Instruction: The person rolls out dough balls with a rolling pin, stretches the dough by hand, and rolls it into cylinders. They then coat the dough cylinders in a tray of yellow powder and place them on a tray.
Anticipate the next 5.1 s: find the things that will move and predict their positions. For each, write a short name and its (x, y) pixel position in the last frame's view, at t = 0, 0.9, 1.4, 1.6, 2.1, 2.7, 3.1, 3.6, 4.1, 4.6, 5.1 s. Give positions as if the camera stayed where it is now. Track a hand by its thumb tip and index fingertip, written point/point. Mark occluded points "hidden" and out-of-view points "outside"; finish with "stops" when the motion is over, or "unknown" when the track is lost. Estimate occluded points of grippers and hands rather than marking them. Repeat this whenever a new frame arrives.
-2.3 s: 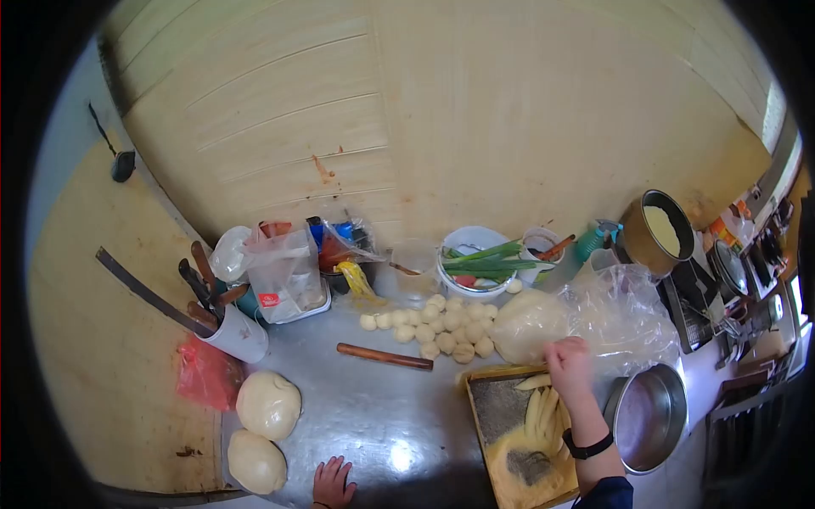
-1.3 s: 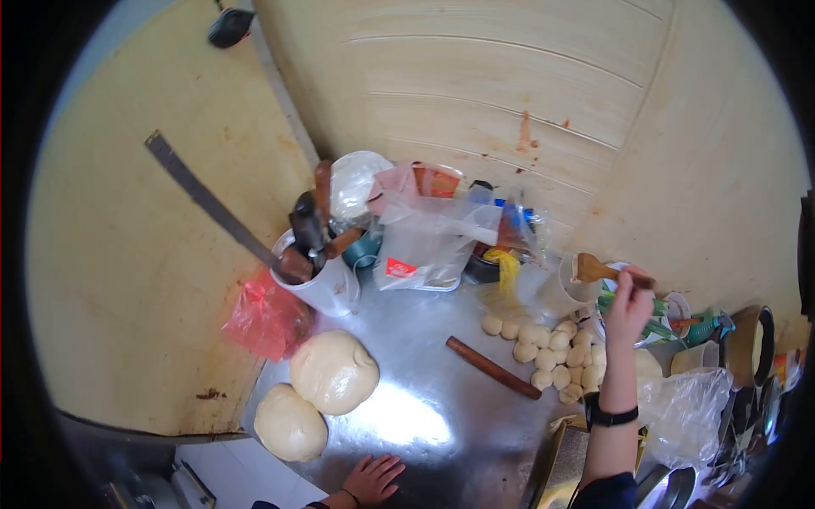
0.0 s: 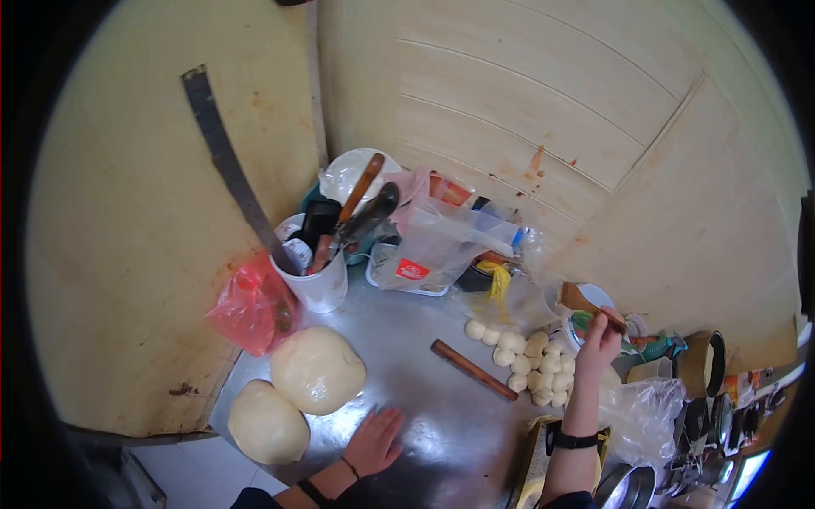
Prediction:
wooden rolling pin: (474, 370) (474, 370) (474, 370) (474, 370) (474, 370) (461, 429) (440, 487) (457, 448) (450, 465) (437, 491) (476, 429)
wooden pastry brush: (588, 307) (560, 283) stops
small dough piece: (474, 330) (474, 330) (474, 330) (478, 330) (469, 427) (433, 467) (436, 464) stops
left hand: (403, 449)/(403, 419) (527, 378)/(526, 351) (497, 358)/(501, 343) (483, 339)/(489, 327) (460, 447)/(479, 437) (438, 502)/(444, 469) outside/(424, 487) (438, 431)/(445, 410) (424, 437)/(441, 420) (403, 499)/(414, 467) (444, 451)/(454, 444)
right hand: (601, 317)/(601, 308) (621, 483)/(635, 473) (633, 483)/(644, 474) (635, 475)/(643, 467) (561, 442)/(570, 427) (477, 452)/(484, 439) (450, 497)/(459, 482) (467, 435)/(494, 417) (454, 456)/(473, 440) (423, 494)/(445, 476) (468, 396)/(490, 376)

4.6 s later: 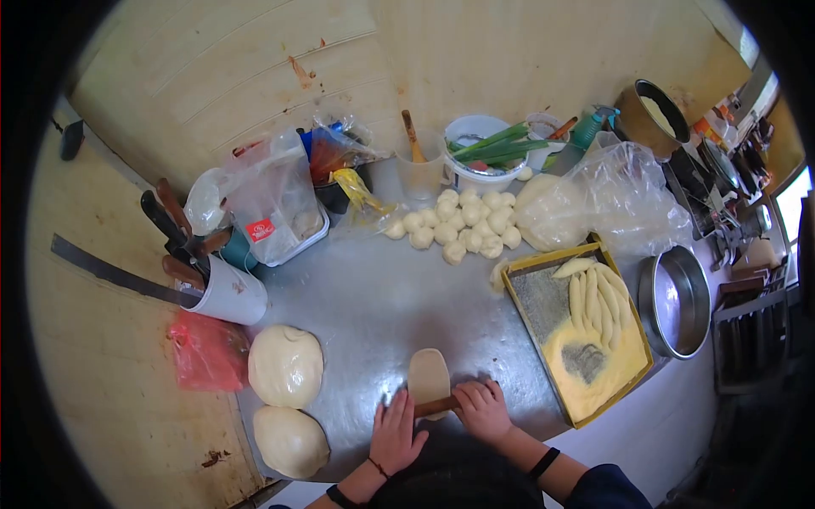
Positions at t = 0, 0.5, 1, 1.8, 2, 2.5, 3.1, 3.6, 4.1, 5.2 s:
wooden rolling pin: (434, 407) (412, 324) (404, 301) (404, 301) (404, 301) (404, 301) (386, 279) (422, 425) (435, 424) (416, 299)
small dough piece: (429, 380) (431, 378) (432, 395) (432, 401) (433, 405) (433, 404) (428, 401) (428, 401) (432, 414) (424, 372)
left hand: (427, 433)/(410, 396) (425, 362)/(432, 349) (432, 378)/(437, 374) (421, 454)/(419, 431) (422, 463)/(419, 439) (426, 455)/(429, 432) (400, 457)/(404, 439) (402, 412)/(394, 391) (416, 421)/(420, 406) (405, 319)/(404, 305)
right hand: (452, 416)/(454, 386) (410, 296)/(416, 264) (450, 394)/(455, 375) (458, 449)/(454, 427) (462, 458)/(459, 435) (456, 445)/(451, 426) (413, 290)/(406, 266) (446, 432)/(438, 410) (450, 422)/(443, 406) (428, 301)/(433, 270)

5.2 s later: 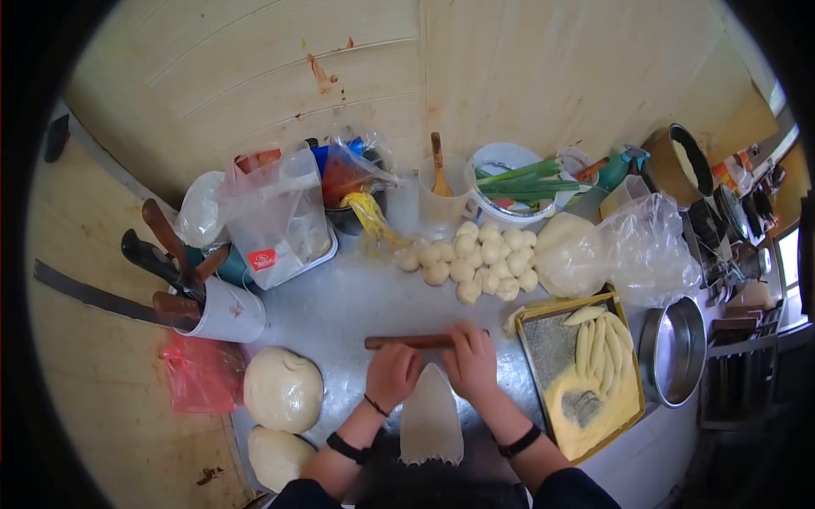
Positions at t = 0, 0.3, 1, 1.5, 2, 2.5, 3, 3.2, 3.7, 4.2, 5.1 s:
wooden rolling pin: (427, 341) (425, 308) stops
small dough piece: (430, 417) (430, 443) (431, 424) (433, 435) (434, 447) (439, 458) (432, 471) (436, 465) hidden hidden (522, 470)
left hand: (414, 362)/(414, 347) (426, 385)/(429, 364) (434, 455)/(435, 427) (422, 458)/(429, 440) (429, 468)/(433, 450) (433, 468)/(434, 448) (415, 481)/(414, 463) (419, 478)/(417, 455) (445, 452)/(442, 424) (446, 456)/(442, 428) (406, 471)/(400, 450)
right hand: (442, 350)/(450, 318) (432, 389)/(433, 367) (430, 457)/(441, 422) (434, 463)/(435, 437) (440, 469)/(443, 445) (438, 461)/(442, 437) (451, 470)/(452, 455) (442, 480)/(451, 456) (431, 461)/(444, 428) (435, 455)/(448, 423) (530, 475)/(532, 461)

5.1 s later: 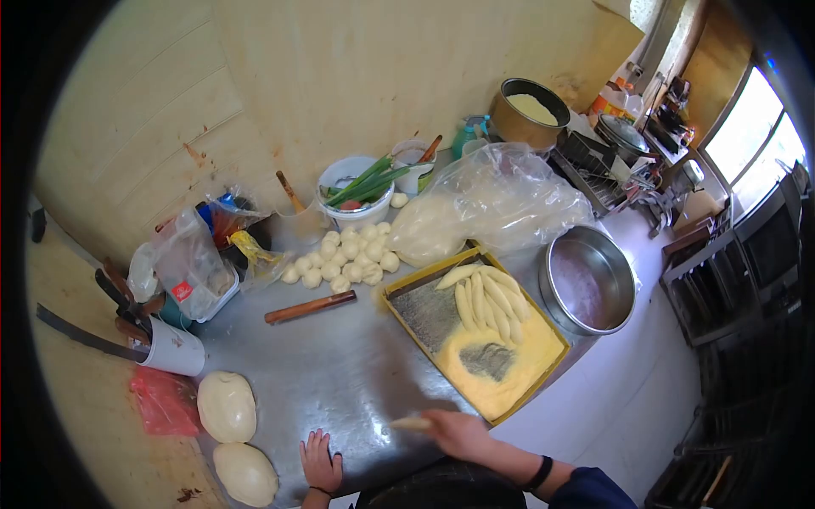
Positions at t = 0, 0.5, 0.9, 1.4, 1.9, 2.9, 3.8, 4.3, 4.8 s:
wooden rolling pin: (311, 307) (311, 307) (311, 307) (311, 307) (311, 307) (329, 384) (289, 381) (295, 400) (307, 399)
small dough piece: (413, 424) (479, 362) (482, 359) (469, 294) hidden hidden hidden hidden hidden
small dough piece: (290, 275) (290, 275) (290, 275) (290, 275) (282, 276) (332, 413) (318, 402) stops
left hand: (339, 457)/(327, 437) (338, 457)/(326, 437) (339, 457)/(325, 437) (298, 348)/(289, 333) (284, 279)/(282, 275) (372, 432)/(349, 403) (294, 386)/(280, 367) (300, 392)/(285, 369) (337, 440)/(316, 410)
right hand: (427, 429)/(424, 415) (484, 373)/(482, 357) (492, 361)/(495, 343) (461, 289)/(460, 278) (376, 309)/(371, 299) (362, 392)/(355, 374) (321, 372)/(315, 343) (329, 380)/(322, 353) (352, 413)/(348, 386)

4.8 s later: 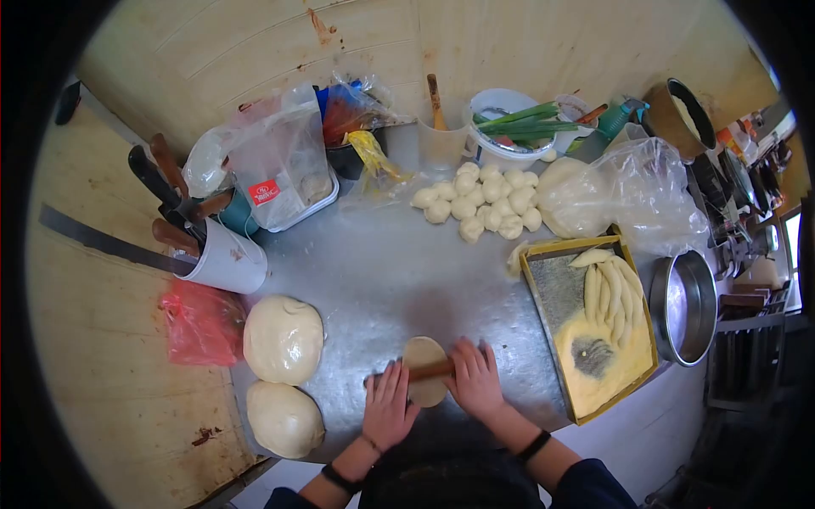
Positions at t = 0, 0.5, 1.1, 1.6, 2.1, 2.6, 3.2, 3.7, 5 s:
wooden rolling pin: (427, 372) (413, 294) (418, 305) (418, 305) (418, 305) (418, 305) (377, 291) (421, 408) (389, 267)
small dough piece: (425, 370) (431, 372) (421, 388) (427, 376) (425, 379) (426, 381) (423, 381) (425, 368) (421, 361)
left hand: (418, 408)/(405, 371) (437, 357)/(450, 345) (420, 380)/(420, 373) (406, 429)/(409, 404) (429, 423)/(428, 400) (410, 434)/(414, 409) (382, 420)/(371, 401) (413, 365)/(415, 351) (408, 320)/(408, 302)
right hand: (445, 381)/(453, 350) (421, 275)/(428, 242) (423, 392)/(428, 381) (451, 417)/(447, 402) (436, 423)/(433, 403) (470, 434)/(463, 409) (422, 316)/(411, 298) (431, 371)/(436, 351) (433, 315)/(430, 292)

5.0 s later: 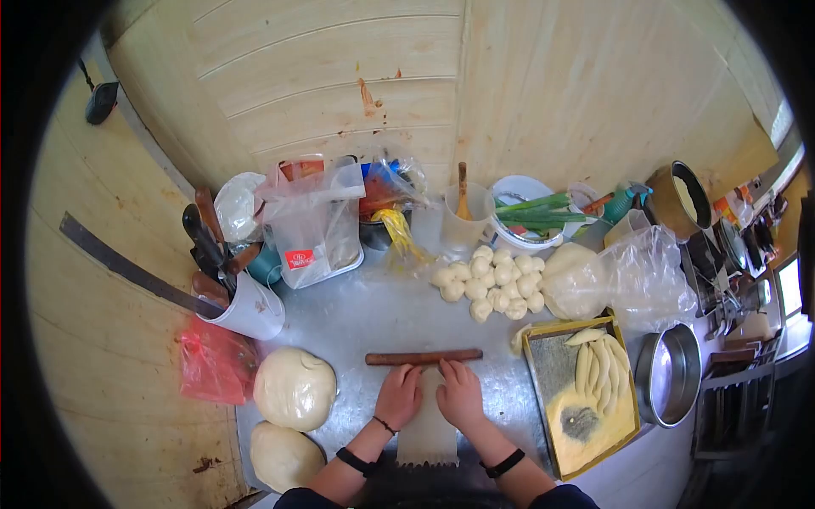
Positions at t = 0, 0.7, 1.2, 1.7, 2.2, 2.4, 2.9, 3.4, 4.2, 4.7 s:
small dough piece: (428, 422) (427, 437) (428, 420) (427, 438) (428, 449) (436, 454) (430, 484) hidden hidden hidden
left hand: (419, 387)/(421, 371) (426, 394)/(427, 367) (422, 443)/(428, 424) (421, 464)/(425, 448) (426, 476)/(431, 458) (427, 468)/(427, 447) (413, 490)/(420, 475) (430, 472)/(428, 447) (432, 441)/(423, 413) (429, 472)/(424, 442)
right hand: (442, 384)/(441, 364) (428, 390)/(441, 364) (430, 446)/(432, 423) (429, 469)/(431, 451) (433, 481)/(434, 461) (437, 465)/(444, 439) (443, 494)/(441, 476) (420, 481)/(429, 451) (423, 448)/(437, 417) (423, 475)/(427, 446)

